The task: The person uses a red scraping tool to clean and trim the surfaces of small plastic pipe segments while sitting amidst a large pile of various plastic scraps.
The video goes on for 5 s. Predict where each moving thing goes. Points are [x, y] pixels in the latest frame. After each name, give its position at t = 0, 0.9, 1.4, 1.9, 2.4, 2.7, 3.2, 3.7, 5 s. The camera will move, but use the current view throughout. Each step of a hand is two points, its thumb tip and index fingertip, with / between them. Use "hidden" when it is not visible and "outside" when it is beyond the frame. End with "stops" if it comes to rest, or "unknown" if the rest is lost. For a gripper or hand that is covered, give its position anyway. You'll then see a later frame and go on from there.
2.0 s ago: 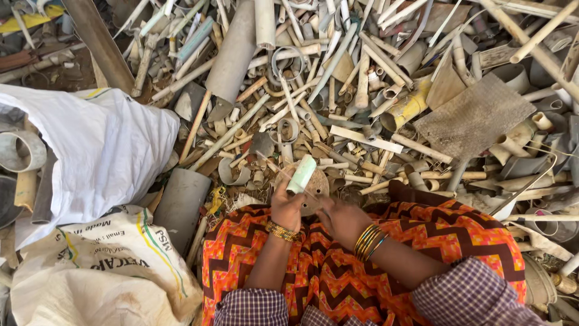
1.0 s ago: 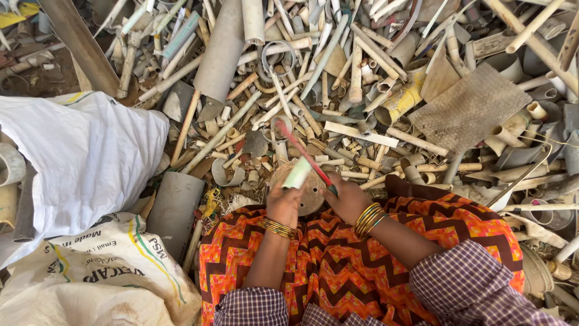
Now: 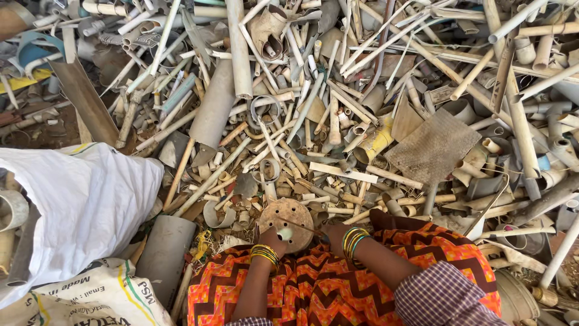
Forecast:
short pale green pipe segment: [285, 234] [281, 207] [293, 219] stops
red scraping blade: [297, 225] [301, 184] [294, 229] hidden hidden hidden hidden hidden [308, 212]
left hand: [286, 242]/[278, 230] [280, 219]/[273, 207] [295, 231]/[284, 217] [292, 233]/[282, 218] stops
right hand: [332, 248]/[321, 231] [319, 223]/[321, 208] [310, 246]/[312, 238] [311, 239]/[315, 235] [310, 236]/[315, 229] [304, 240]/[307, 232] [304, 235]/[307, 230] [310, 237]/[310, 227] [306, 229]/[310, 223]

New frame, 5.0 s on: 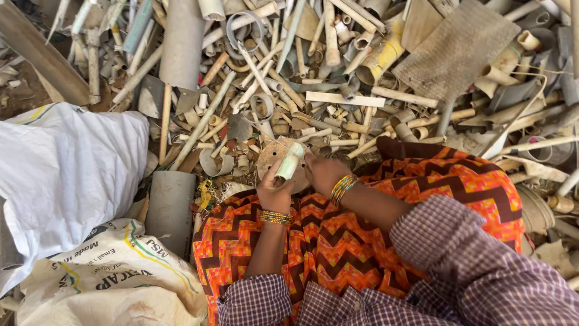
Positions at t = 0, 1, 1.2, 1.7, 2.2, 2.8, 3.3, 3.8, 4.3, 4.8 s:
red scraping blade: [306, 156] hidden hidden hidden hidden [294, 135] [291, 138] [289, 142] hidden hidden
left hand: [291, 179]/[280, 161] [289, 172]/[279, 158] [290, 174]/[280, 161] [290, 175]/[280, 162] [287, 170]/[282, 158] [291, 175]/[283, 164] [289, 179]/[281, 170] [291, 184]/[287, 172] [286, 175]/[290, 172] [285, 179]/[288, 176]
right hand: [305, 174]/[310, 166] [305, 174]/[311, 172] [312, 165]/[318, 156] [310, 172]/[317, 171] [319, 150]/[323, 148] [312, 160]/[320, 156] [309, 172]/[316, 167] [312, 166]/[321, 165] [318, 188]/[320, 180] [314, 180]/[320, 178]

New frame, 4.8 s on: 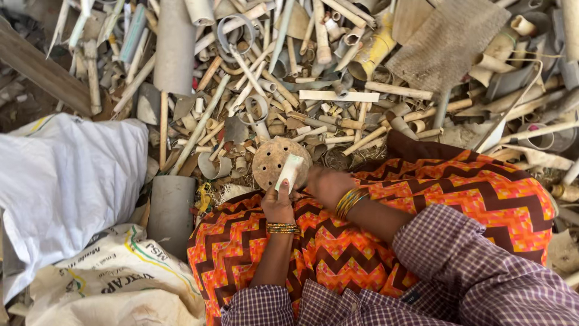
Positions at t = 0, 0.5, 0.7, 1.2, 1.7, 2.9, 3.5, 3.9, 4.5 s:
short pale green pipe segment: [289, 173] [291, 174] [294, 175] [293, 172] [294, 174] [52, 195] [319, 158] [321, 163] [325, 153]
red scraping blade: hidden hidden hidden [297, 165] hidden [322, 131] [311, 147] [318, 142] [323, 131]
left hand: [284, 180]/[287, 178] [290, 182]/[289, 178] [290, 185]/[286, 178] [292, 183]/[285, 173] [295, 185]/[286, 174] [71, 204]/[76, 197] [322, 168]/[307, 158] [323, 171]/[309, 162] [328, 163]/[314, 156]
right hand: [312, 180]/[318, 177] [312, 182]/[318, 178] [314, 183]/[315, 178] [311, 178]/[318, 176] [313, 182]/[317, 177] [336, 159]/[349, 156] [333, 172]/[335, 161] [339, 165]/[346, 162] [336, 162]/[350, 155]

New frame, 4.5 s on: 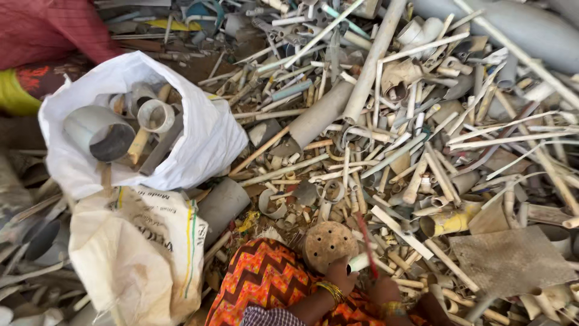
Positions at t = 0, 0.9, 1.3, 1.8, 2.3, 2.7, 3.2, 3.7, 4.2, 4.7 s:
short pale green pipe segment: [359, 263] [354, 254] [352, 248] [340, 245] [338, 245] [340, 249] [326, 253] [329, 258] stops
red scraping blade: [367, 245] [391, 249] [364, 247] [339, 242] [340, 228] [349, 233] [338, 239] [326, 245] [332, 243] [332, 243]
left hand: [357, 273]/[348, 258] [355, 262]/[344, 252] [345, 248]/[347, 255] [329, 247]/[335, 253] [330, 244]/[334, 253] [331, 248]/[336, 254] [316, 255]/[320, 267] [317, 257]/[323, 265] [316, 259]/[319, 269] [317, 258]/[320, 264]
right hand: [361, 277]/[376, 282] [375, 288]/[383, 280] [364, 283]/[371, 264] [362, 273]/[363, 264] [347, 271]/[356, 256] [353, 276]/[363, 272] [348, 286]/[345, 272] [339, 297]/[344, 285] [346, 288]/[348, 282] [351, 289]/[354, 274]

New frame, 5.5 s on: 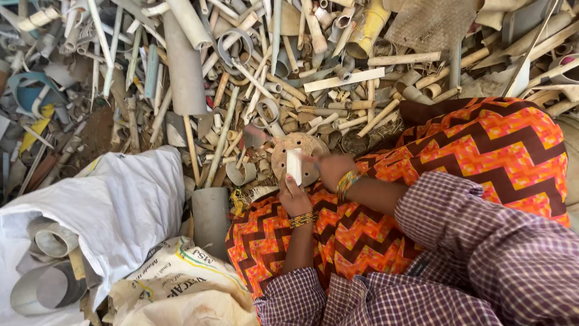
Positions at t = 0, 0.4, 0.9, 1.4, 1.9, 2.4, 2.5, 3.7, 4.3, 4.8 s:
red scraping blade: [285, 150] [273, 168] [278, 153] [283, 138] [291, 119] hidden hidden [279, 150] stops
left hand: [287, 175]/[292, 171] [282, 176]/[295, 178] [281, 180]/[295, 181] [278, 178]/[296, 174] [290, 170]/[304, 175] [277, 178]/[295, 178] [278, 177]/[295, 177] [283, 177]/[299, 182] [280, 177]/[297, 178] [281, 178]/[297, 177]
right hand: [323, 169]/[324, 165] [319, 185]/[315, 176] [323, 167]/[323, 162] [331, 171]/[329, 158] [314, 166]/[314, 146] [314, 175]/[318, 168] [317, 187]/[315, 172] [315, 173]/[318, 162] [318, 183]/[323, 176] [316, 174]/[320, 164]

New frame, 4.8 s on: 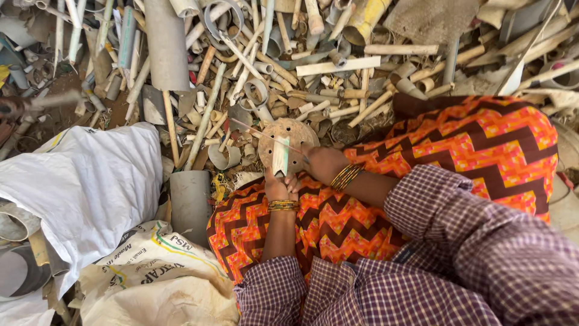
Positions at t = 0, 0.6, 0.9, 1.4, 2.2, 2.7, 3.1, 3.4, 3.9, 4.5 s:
short pale green pipe segment: [280, 156] [295, 154] [294, 156] [283, 152] [287, 157] [295, 160] [292, 164] [291, 166] [290, 161] [289, 161]
red scraping blade: [270, 139] [287, 100] [287, 100] [261, 162] [274, 159] [281, 151] [293, 160] [288, 151] [277, 155] [280, 147]
left hand: [268, 164]/[284, 165] [280, 157]/[296, 161] [279, 156]/[295, 163] [271, 161]/[285, 165] [277, 163]/[288, 166] [283, 161]/[288, 164] [294, 173]/[279, 161] [292, 173]/[279, 163] stops
right hand: [304, 163]/[309, 153] [301, 144]/[302, 139] [300, 138]/[307, 132] [300, 177]/[304, 165] [303, 170]/[306, 162] [306, 174]/[311, 164] [305, 178]/[309, 168] [306, 172]/[310, 165] [306, 181]/[309, 169] [304, 174]/[312, 168]

